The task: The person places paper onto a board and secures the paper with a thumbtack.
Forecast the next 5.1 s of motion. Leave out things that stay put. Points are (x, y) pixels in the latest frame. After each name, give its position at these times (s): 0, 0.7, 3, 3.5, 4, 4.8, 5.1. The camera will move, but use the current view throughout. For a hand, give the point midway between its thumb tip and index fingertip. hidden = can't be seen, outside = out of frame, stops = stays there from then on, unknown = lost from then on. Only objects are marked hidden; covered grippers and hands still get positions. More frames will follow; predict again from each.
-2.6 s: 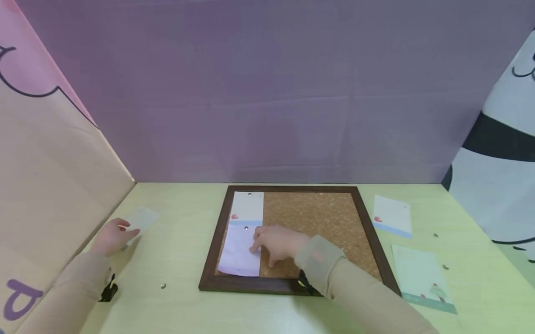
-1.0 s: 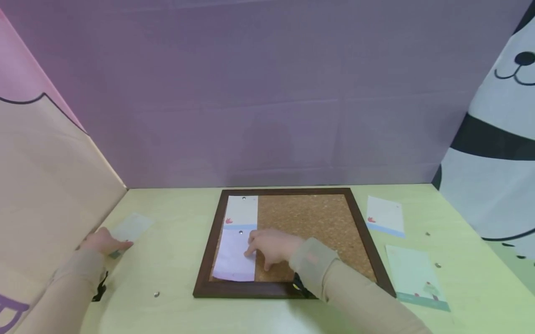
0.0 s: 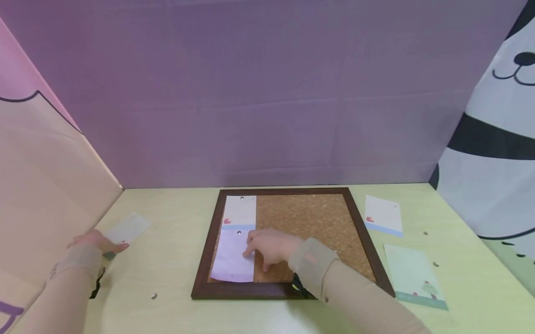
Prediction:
pale green note paper with tree print: (124, 234) (124, 234) hidden hidden hidden (167, 201) (188, 196)

